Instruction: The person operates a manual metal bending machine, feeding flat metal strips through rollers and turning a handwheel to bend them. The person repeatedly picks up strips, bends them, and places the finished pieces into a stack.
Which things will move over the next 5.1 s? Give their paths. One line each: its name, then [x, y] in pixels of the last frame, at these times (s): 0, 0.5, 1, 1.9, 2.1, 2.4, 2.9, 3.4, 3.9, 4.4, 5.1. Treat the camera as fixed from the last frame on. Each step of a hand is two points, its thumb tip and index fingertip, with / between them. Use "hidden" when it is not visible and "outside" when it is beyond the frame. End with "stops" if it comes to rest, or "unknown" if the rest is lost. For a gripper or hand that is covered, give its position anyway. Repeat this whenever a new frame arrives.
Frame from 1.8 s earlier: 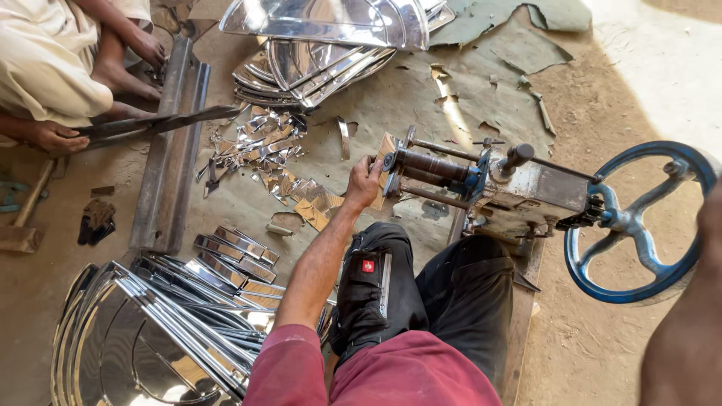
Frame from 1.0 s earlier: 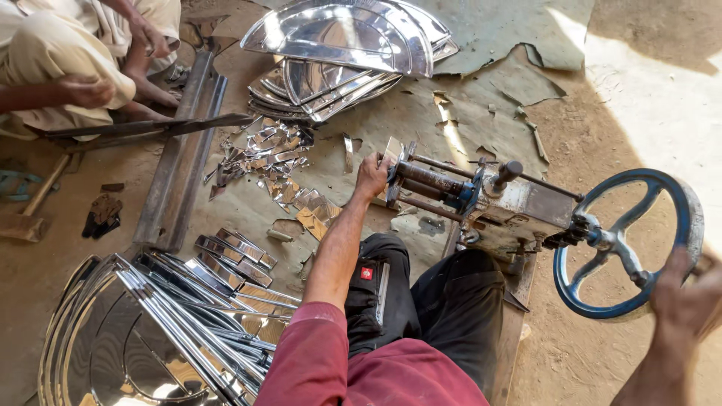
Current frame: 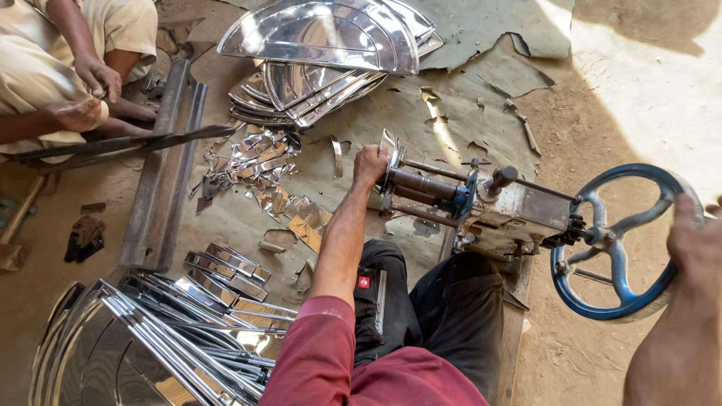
blue spoked handwheel: [624, 241] [625, 242] [637, 254] [625, 248] [625, 246] [627, 247] [626, 243] [623, 245] [624, 244] [632, 259] [621, 255]
shiny metal strip: [388, 152] [366, 129] [355, 211] [366, 213] [375, 195] [377, 185] [378, 177] [384, 155] [384, 134] [348, 204] [370, 212]
dark adjusting screw lever with knob: [537, 186] [537, 186] [525, 186] [506, 206] [506, 206] [506, 206] [506, 206] [506, 206] [506, 206] [485, 180] [474, 163]
left hand: [391, 137]/[385, 148] [364, 118]/[371, 131] [355, 204]/[351, 191] [366, 204]/[366, 192] [372, 192]/[371, 181] [379, 176]/[375, 177] [378, 164]/[382, 160] [387, 143]/[388, 141] [382, 122]/[383, 126] [349, 204]/[347, 193] [369, 215]/[367, 193]
right hand: [680, 211]/[693, 223] [600, 307]/[631, 315] [532, 205]/[546, 207] [678, 224]/[683, 235] [632, 297]/[630, 298] [677, 252]/[718, 259] [674, 248]/[682, 253] [693, 215]/[714, 219] [604, 315]/[606, 320] [411, 196]/[427, 175] [661, 180]/[681, 200]

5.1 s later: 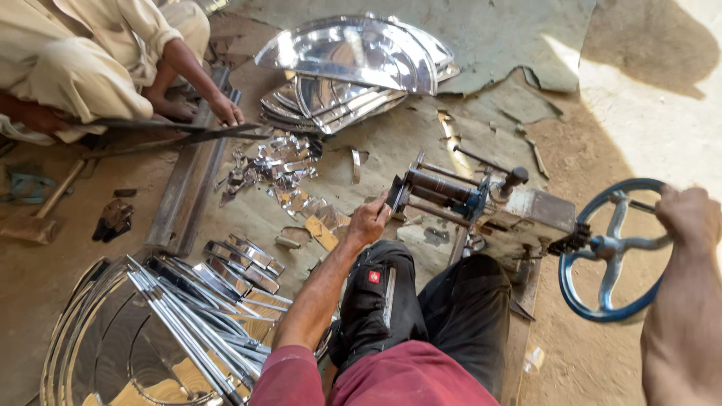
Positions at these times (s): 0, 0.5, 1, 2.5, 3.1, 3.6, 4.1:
shiny metal strip: [390, 203] [395, 189] [394, 186] [411, 146] [399, 127] [396, 231] [375, 231]
left hand: [390, 204]/[389, 185] [393, 189]/[391, 170] [397, 183]/[396, 170] [414, 135]/[412, 146] [391, 117]/[394, 126] [393, 232]/[384, 239] [377, 236]/[372, 225]
right hand: [660, 187]/[679, 207] [652, 291]/[663, 301] [669, 205]/[671, 220] [679, 227]/[697, 237] [570, 319]/[591, 328] [430, 237]/[430, 234] [515, 207]/[520, 203]

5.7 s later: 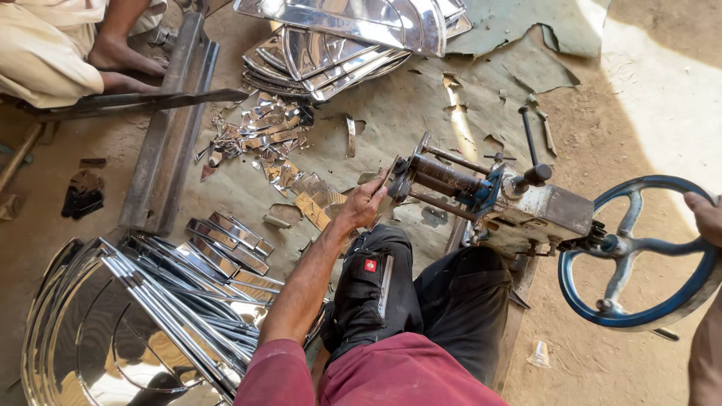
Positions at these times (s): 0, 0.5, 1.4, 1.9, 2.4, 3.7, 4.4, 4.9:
shiny metal strip: [385, 186] [386, 188] [390, 188] [392, 178] [403, 160] [406, 119] [384, 186] [385, 205]
dark adjusting screw lever with knob: [531, 144] [531, 144] [531, 144] [531, 144] [531, 144] [531, 144] [537, 142] [568, 167]
left hand: [384, 188]/[387, 167] [383, 190]/[386, 169] [385, 186]/[388, 167] [394, 173]/[397, 169] [400, 151]/[397, 160] [409, 104]/[408, 115] [382, 186]/[382, 162] [384, 194]/[385, 172]
right hand: [688, 177]/[697, 186] [685, 180]/[704, 200] [687, 277]/[692, 281] [709, 217]/[713, 235] [622, 316]/[621, 320] [688, 267]/[688, 279] [519, 184]/[532, 155] [637, 144]/[659, 149]

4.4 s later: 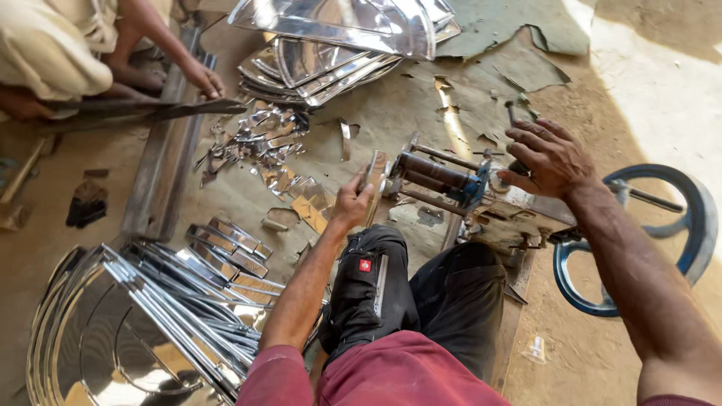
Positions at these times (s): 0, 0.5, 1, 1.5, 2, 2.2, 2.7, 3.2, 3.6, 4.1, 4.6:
shiny metal strip: [373, 184] [374, 201] [380, 188] [380, 184] [382, 180] [387, 171] [386, 171] [399, 142] [401, 137] [359, 130] [363, 187]
dark adjusting screw lever with knob: [516, 133] [551, 158] [551, 158] [551, 158] [551, 158] [551, 158] [551, 158] [551, 158] [551, 158] [551, 158] [538, 170]
left hand: [372, 183]/[370, 160] [373, 191]/[373, 169] [378, 184]/[380, 165] [381, 182]/[384, 171] [380, 175]/[383, 154] [382, 167]/[389, 155] [385, 163]/[384, 163] [401, 130]/[394, 134] [403, 127]/[397, 132] [357, 118]/[356, 114] [360, 185]/[355, 160]
right hand: [501, 175]/[513, 147] [614, 132]/[636, 136] [685, 240]/[675, 255] [692, 211]/[709, 227] [678, 237]/[685, 241] [615, 300]/[627, 304] [694, 185]/[711, 200] [638, 283]/[667, 300] [698, 190]/[691, 204] [603, 303]/[633, 311] [513, 178]/[544, 190]

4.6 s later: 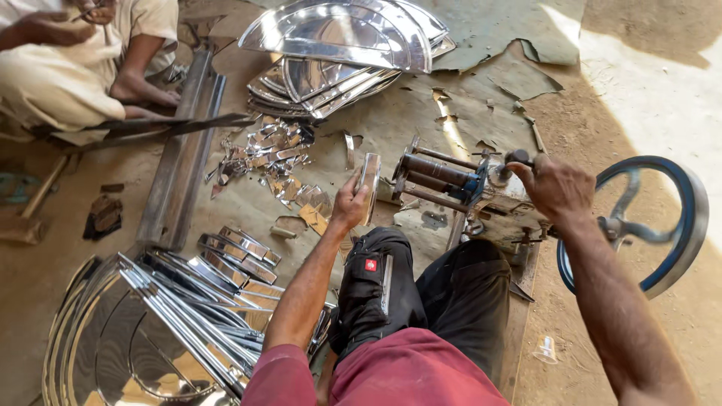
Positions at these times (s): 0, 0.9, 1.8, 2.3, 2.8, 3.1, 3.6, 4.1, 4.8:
shiny metal strip: [369, 187] [381, 190] [391, 167] [398, 150] [398, 143] [402, 130] [361, 161] [383, 193] [382, 197]
dark adjusting screw lever with knob: [534, 165] [547, 182] [547, 182] [547, 182] [547, 182] [547, 182] [543, 178] [494, 166] [494, 166]
left hand: [366, 185]/[360, 162] [382, 185]/[382, 164] [393, 158]/[391, 157] [397, 141]/[394, 146] [401, 132]/[395, 137] [405, 116]/[399, 122] [362, 159]/[357, 139] [383, 189]/[384, 168] [378, 193]/[380, 173]
right hand: [510, 171]/[540, 182] [663, 167]/[675, 178] [675, 173]/[700, 181] [623, 280]/[629, 287] [682, 181]/[685, 197] [646, 276]/[649, 282] [542, 195]/[583, 178] [633, 156]/[679, 146] [665, 174]/[701, 188]

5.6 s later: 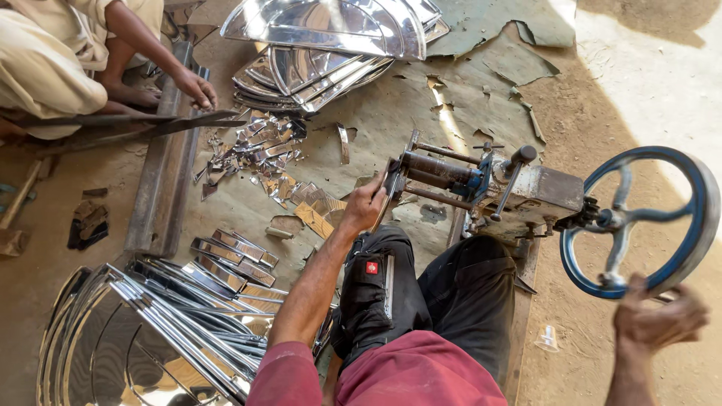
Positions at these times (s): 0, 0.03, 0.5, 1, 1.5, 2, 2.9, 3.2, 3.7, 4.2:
shiny metal strip: [385, 193] [385, 193] [392, 169] [396, 158] [400, 143] [403, 131] [382, 194] stops
left hand: [383, 187]/[383, 166] [385, 186]/[385, 165] [388, 166]/[387, 152] [398, 151]/[392, 161] [401, 133]/[393, 143] [409, 116]/[400, 127] [382, 187]/[379, 165] [386, 189]/[384, 166] [382, 189]/[379, 168] [381, 192]/[377, 172]
right hand: [642, 277]/[676, 280] [648, 274]/[684, 277] [681, 244]/[682, 249] [680, 178]/[702, 190] [639, 271]/[653, 274] [689, 234]/[693, 237] [539, 88]/[563, 73] [668, 141]/[675, 171] [677, 150]/[684, 177] [675, 151]/[682, 180]

